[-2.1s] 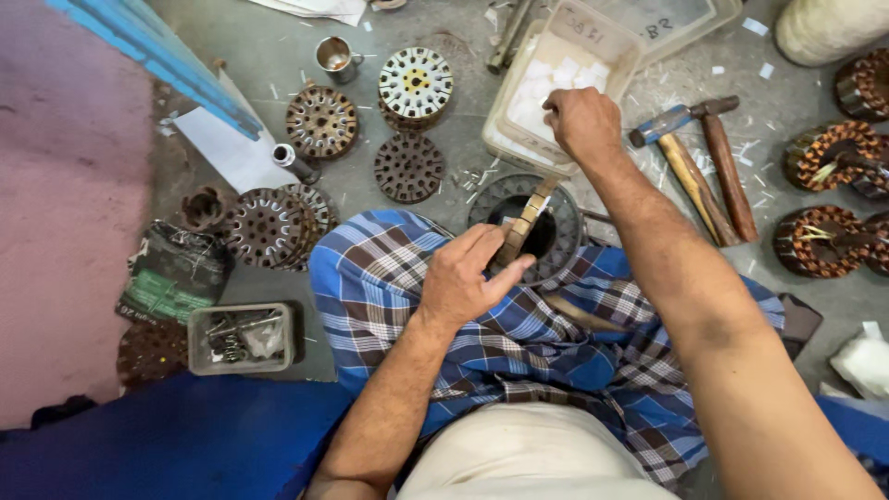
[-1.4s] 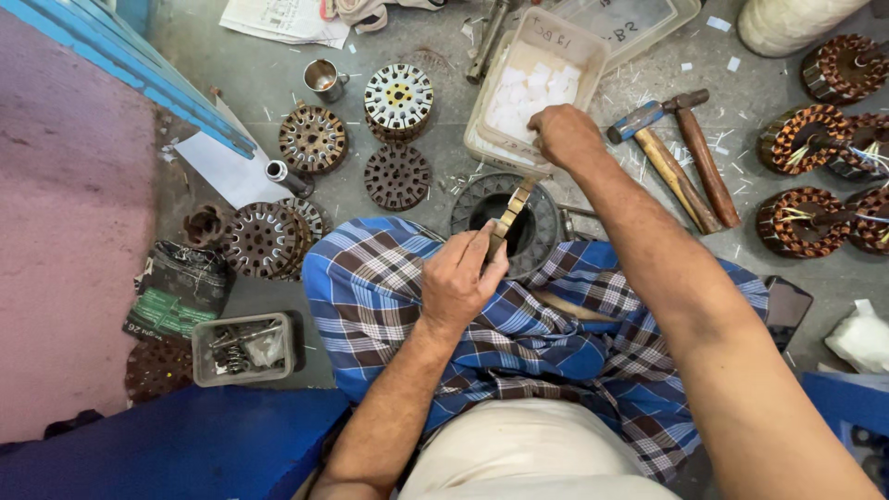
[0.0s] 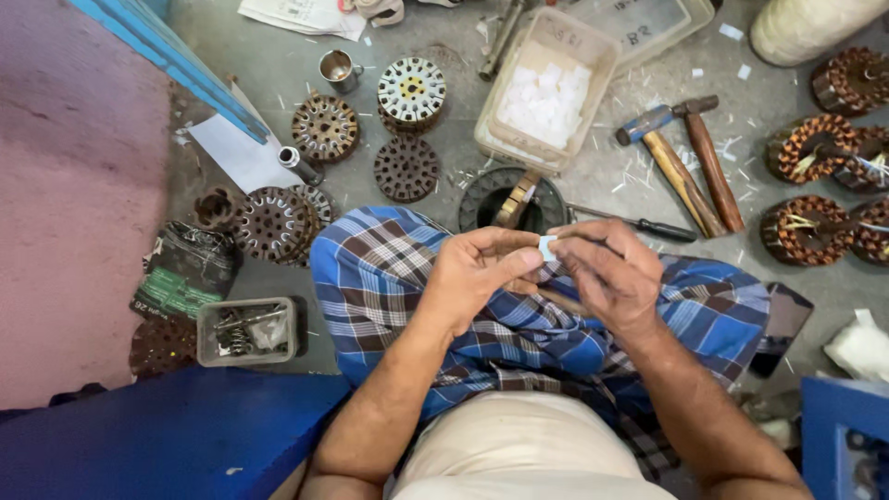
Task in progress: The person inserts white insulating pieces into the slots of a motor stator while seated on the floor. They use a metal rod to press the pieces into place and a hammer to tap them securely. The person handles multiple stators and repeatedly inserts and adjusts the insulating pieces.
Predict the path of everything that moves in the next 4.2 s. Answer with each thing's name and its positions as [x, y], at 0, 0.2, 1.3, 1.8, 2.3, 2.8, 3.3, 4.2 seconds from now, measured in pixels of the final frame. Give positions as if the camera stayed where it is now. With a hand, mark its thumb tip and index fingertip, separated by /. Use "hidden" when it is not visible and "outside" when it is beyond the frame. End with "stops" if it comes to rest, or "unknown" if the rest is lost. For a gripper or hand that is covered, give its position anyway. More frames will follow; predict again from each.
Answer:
small white insulating piece: [547, 249] [543, 260] [520, 221] [518, 221] [526, 225] [522, 228] hidden hidden
left hand: [529, 254]/[534, 241] [534, 264]/[536, 242] [504, 242]/[492, 220] [505, 243]/[500, 213] [509, 235]/[512, 212] [507, 239]/[506, 217] [507, 239]/[506, 218] [510, 232]/[505, 208]
right hand: [555, 249]/[559, 238] [558, 268]/[559, 246] [531, 232]/[531, 221] [526, 220]/[526, 210] [533, 232]/[533, 222] [526, 227]/[526, 220] stops

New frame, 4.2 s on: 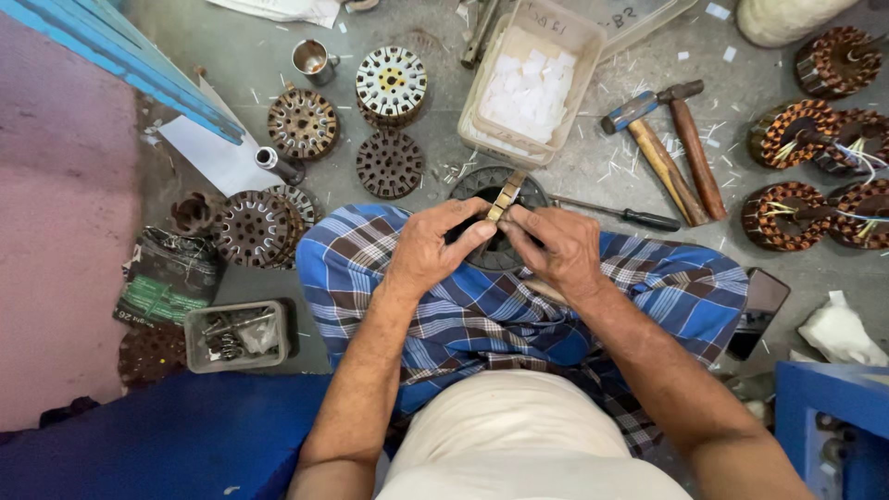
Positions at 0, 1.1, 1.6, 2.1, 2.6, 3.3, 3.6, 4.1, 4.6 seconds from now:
small white insulating piece: hidden hidden [533, 164] [525, 269] [513, 288] [504, 224] [503, 223] hidden hidden
left hand: [491, 228]/[486, 204] [495, 258]/[479, 226] [489, 239]/[476, 212] [519, 276]/[521, 261] [510, 281]/[499, 283] [493, 247]/[484, 218] [493, 247]/[484, 219] [495, 246]/[487, 215] [498, 242]/[494, 214]
right hand: [506, 225]/[511, 210] [529, 133]/[527, 124] [544, 167]/[551, 144] [535, 267]/[536, 258] [522, 307]/[518, 279] [513, 229]/[514, 216] stops

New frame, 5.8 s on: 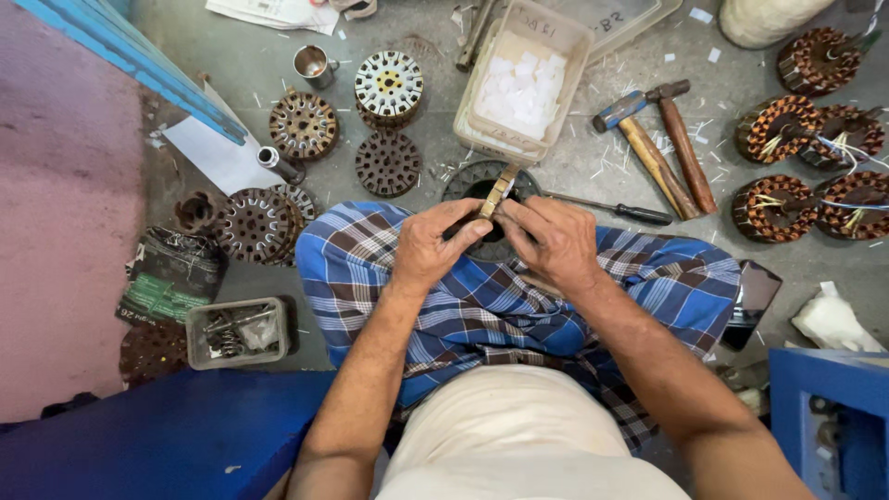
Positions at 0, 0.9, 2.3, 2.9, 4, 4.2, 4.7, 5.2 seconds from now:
small white insulating piece: hidden hidden [518, 267] [509, 280] [507, 207] stops
left hand: [488, 227]/[480, 199] [491, 227]/[481, 210] [512, 274]/[508, 264] [505, 275]/[498, 273] [494, 237]/[487, 210] [494, 238]/[487, 210] [490, 236]/[485, 207] [491, 224]/[489, 201]
right hand: [502, 224]/[504, 207] [520, 125]/[520, 111] [527, 277]/[534, 228] [518, 303]/[513, 271] [512, 212]/[514, 205] [511, 217]/[512, 204] [507, 209]/[509, 202] [515, 217]/[514, 207]

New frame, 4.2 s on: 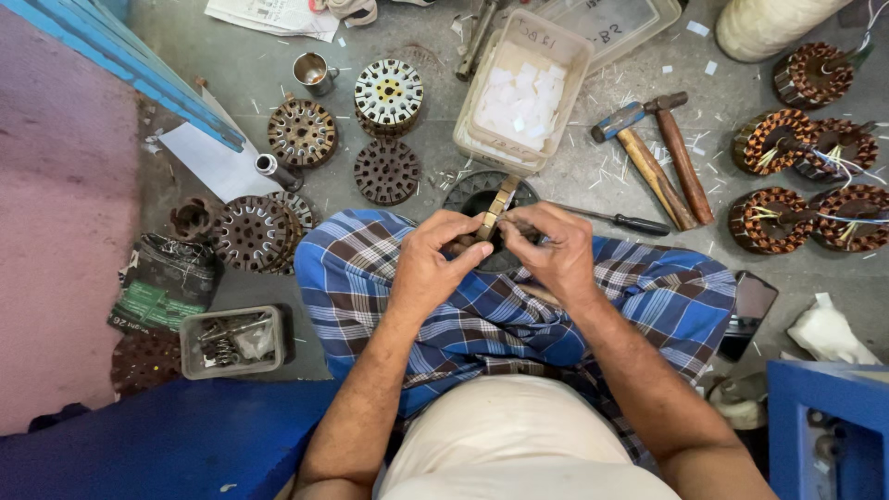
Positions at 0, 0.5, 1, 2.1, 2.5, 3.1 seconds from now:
right hand: [507, 228]/[508, 215] [503, 219]/[505, 212] [510, 228]/[510, 218] [501, 230]/[504, 217] [528, 207]/[529, 195] [525, 128]/[522, 105]

